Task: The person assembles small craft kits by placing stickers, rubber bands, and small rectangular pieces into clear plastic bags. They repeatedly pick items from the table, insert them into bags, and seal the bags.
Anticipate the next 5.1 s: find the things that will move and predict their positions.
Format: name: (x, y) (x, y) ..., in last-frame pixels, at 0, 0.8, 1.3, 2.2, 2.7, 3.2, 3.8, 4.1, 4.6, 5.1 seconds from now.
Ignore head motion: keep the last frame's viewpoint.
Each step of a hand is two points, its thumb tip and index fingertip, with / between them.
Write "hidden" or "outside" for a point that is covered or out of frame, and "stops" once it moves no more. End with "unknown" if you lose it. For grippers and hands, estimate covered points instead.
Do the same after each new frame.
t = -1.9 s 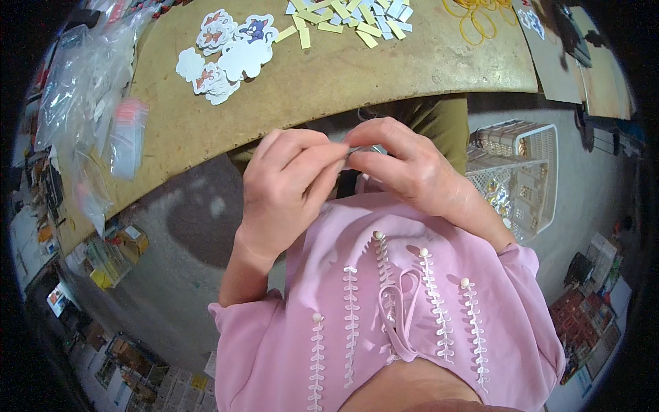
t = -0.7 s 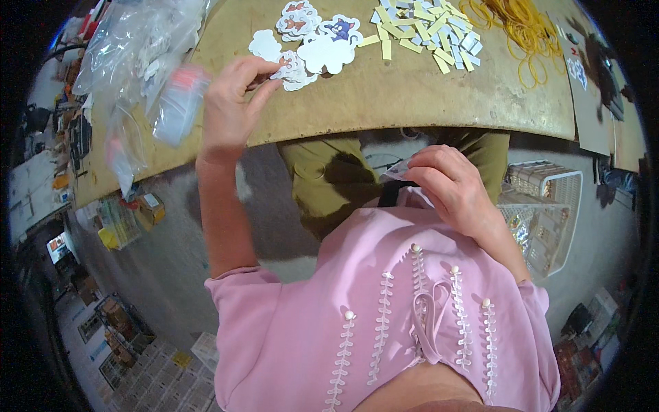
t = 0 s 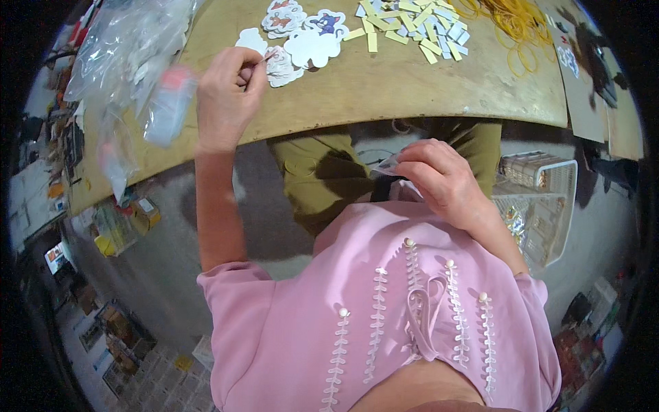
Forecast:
small clear zip bag: (387, 165) (402, 163) (393, 153) (421, 128) (422, 141) (440, 133) (447, 135) (438, 140) (437, 133) (442, 133)
orange mouse sticker: (270, 60) (398, 161) hidden hidden hidden hidden hidden hidden hidden hidden
gray and red block: hidden hidden hidden (411, 108) (423, 141) (442, 135) (450, 134) (442, 140) (441, 134) (446, 131)
small yellow rectangular strip: (428, 55) (428, 55) (428, 55) (428, 55) (428, 55) (428, 55) (428, 55) (415, 58) (434, 91) (452, 134)
left hand: (257, 66)/(257, 59) (379, 169)/(385, 157) (324, 100)/(325, 94) (399, 106)/(403, 87) (390, 67)/(400, 56) outside (405, 54)/(414, 44) (403, 61)/(405, 49) (420, 102)/(424, 86) (423, 84)/(426, 73)
right hand: (412, 182)/(404, 169) (405, 191)/(401, 167) (412, 179)/(409, 160) (431, 162)/(435, 142) (431, 173)/(430, 153) (452, 164)/(454, 148) (452, 170)/(457, 148) (442, 180)/(450, 154) (451, 160)/(449, 147) (450, 162)/(453, 150)

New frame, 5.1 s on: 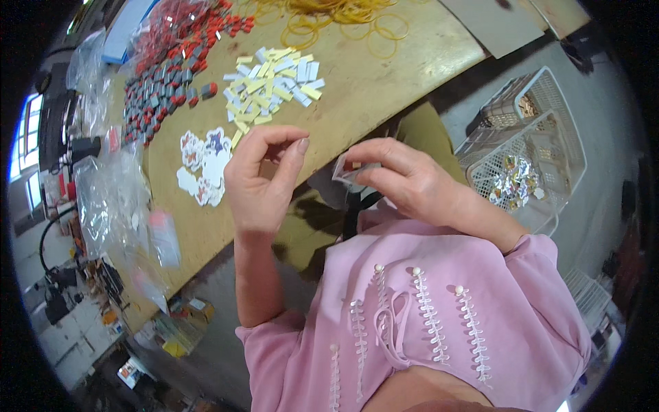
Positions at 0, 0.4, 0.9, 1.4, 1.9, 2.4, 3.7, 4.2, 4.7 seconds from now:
small clear zip bag: (348, 169) (358, 175) (360, 171) (359, 174) (357, 176) (359, 178) (360, 184) stops
bunch of yellow rubber bands: hidden hidden hidden (367, 75) (367, 75) (367, 75) (375, 64) (382, 67) (362, 63)
left hand: (300, 146)/(296, 136) (348, 43)/(350, 31) (382, 59)/(383, 37) (304, 39)/(299, 35) (311, 35)/(301, 37) (305, 30)/(300, 29) (365, 73)/(365, 55) (368, 79)/(356, 72) (347, 72)/(340, 73)
right hand: (372, 188)/(364, 178) (376, 197)/(372, 181) (379, 198)/(377, 179) (382, 215)/(374, 183) (380, 217)/(372, 185) (380, 217)/(374, 187) (379, 220)/(373, 194) stops

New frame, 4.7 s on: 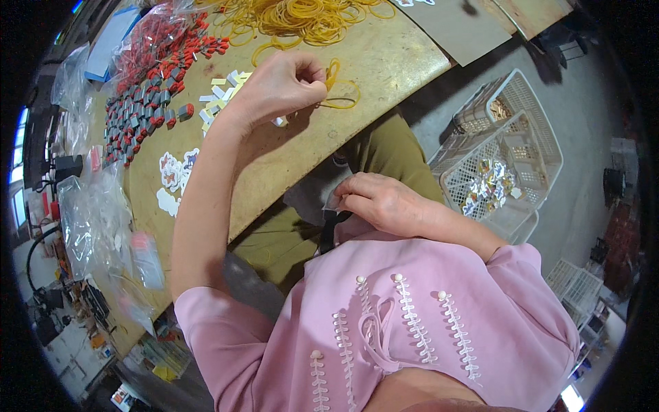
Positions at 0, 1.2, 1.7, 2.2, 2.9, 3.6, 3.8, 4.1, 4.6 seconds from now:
small clear zip bag: (334, 199) (331, 189) (317, 186) (313, 195) (308, 219) (312, 222) (310, 215) (314, 218) (321, 218)
bunch of yellow rubber bands: (333, 80) (272, 96) (329, 163) (326, 197) (312, 216) (313, 211) (313, 209) (316, 213) (322, 216)
left hand: (318, 90)/(311, 91) (262, 99)/(260, 88) (291, 160)/(298, 145) (312, 212)/(313, 201) (301, 252)/(297, 214) (316, 243)/(309, 225) (303, 227)/(280, 206) (299, 217)/(295, 215) (306, 214)/(303, 212)
right hand: (352, 233)/(346, 208) (353, 205)/(345, 196) (343, 200)/(330, 195) (336, 213)/(321, 206) (334, 222)/(325, 219) (327, 229)/(313, 222) (332, 213)/(320, 211) (323, 208)/(316, 202) (324, 215)/(315, 209)

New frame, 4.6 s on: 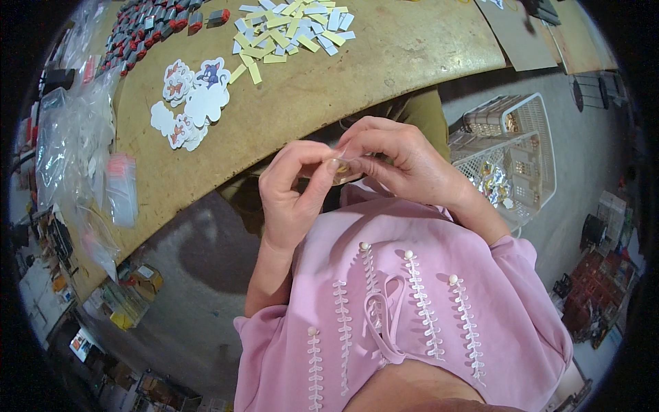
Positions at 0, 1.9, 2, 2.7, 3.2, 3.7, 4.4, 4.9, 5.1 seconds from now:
small clear zip bag: (347, 169) (375, 153) (397, 151) hidden hidden hidden hidden hidden hidden
bunch of yellow rubber bands: (345, 169) (387, 150) (405, 149) hidden hidden hidden hidden hidden hidden
small clear zip bag: hidden hidden hidden (125, 181) (120, 198) (295, 168) (326, 187) (323, 189) (330, 181)
left hand: (330, 161)/(329, 158) (352, 162)/(349, 152) (348, 162)/(346, 152) (126, 189)/(119, 190) (136, 200)/(133, 198) (308, 188)/(305, 184) (307, 176)/(300, 177) (304, 157)/(305, 163) (311, 157)/(304, 154)
right hand: (351, 167)/(343, 158) (384, 160)/(370, 148) (402, 153)/(388, 141) (477, 168)/(479, 160) (349, 160)/(342, 155) (310, 174)/(311, 184) (337, 180)/(342, 189) (337, 187)/(344, 190) (333, 176)/(349, 180)

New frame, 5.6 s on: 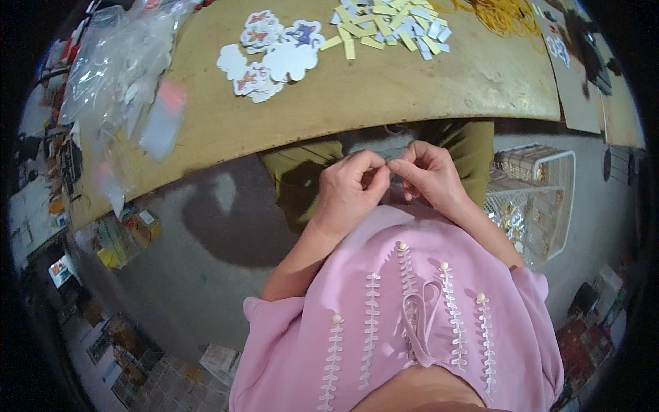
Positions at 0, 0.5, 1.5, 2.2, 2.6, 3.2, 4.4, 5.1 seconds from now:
small clear zip bag: (389, 169) (397, 168) (380, 161) (382, 150) (382, 166) (372, 187) (373, 189) (371, 184)
blue cat sticker with white back: (290, 60) (290, 60) (275, 56) (376, 156) (381, 157) (371, 173) (374, 187) (372, 182)
left hand: (382, 169)/(378, 166) (385, 184)/(377, 182) (266, 68)/(264, 50) (360, 162)/(358, 157) (366, 167)/(366, 160) (359, 189)/(360, 173) (366, 191)/(357, 184) (359, 186)/(352, 173)
right hand: (390, 162)/(403, 172) (403, 158)/(409, 159) (408, 181)/(400, 169) (397, 179)/(386, 166) (397, 183)/(381, 170) (388, 195)/(378, 180) (391, 201)/(382, 191) (393, 196)/(385, 186)

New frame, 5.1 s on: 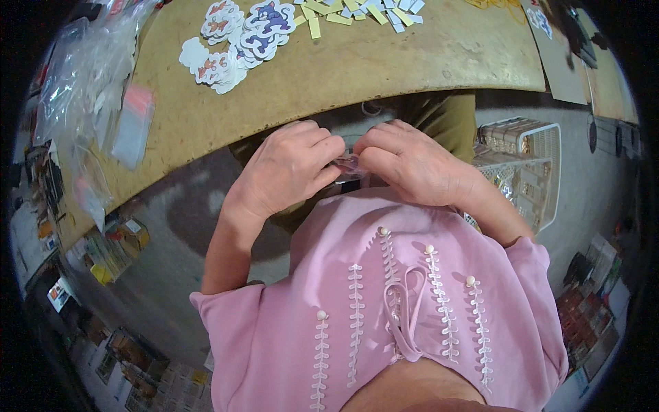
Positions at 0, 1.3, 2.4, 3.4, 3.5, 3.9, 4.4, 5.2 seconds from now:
small clear zip bag: (349, 167) (363, 147) (353, 155) (352, 156) (351, 156) (351, 155) (354, 152) (357, 136)
blue cat sticker with white back: (349, 165) (364, 152) hidden hidden hidden hidden hidden hidden
orange mouse sticker: (213, 68) (213, 68) (224, 69) (226, 70) (227, 70) (229, 72) (196, 87) (351, 139)
left hand: (337, 171)/(328, 158) (349, 167)/(347, 161) (211, 84)/(211, 72) (221, 86)/(217, 70) (220, 86)/(217, 70) (219, 87)/(215, 79) (199, 83)/(198, 73) (331, 157)/(342, 142)
right hand: (374, 178)/(363, 168) (385, 143)/(381, 133) (374, 169)/(366, 160) (374, 170)/(366, 161) (374, 171)/(365, 162) (376, 171)/(365, 163) (379, 171)/(366, 159) (371, 173)/(362, 153)

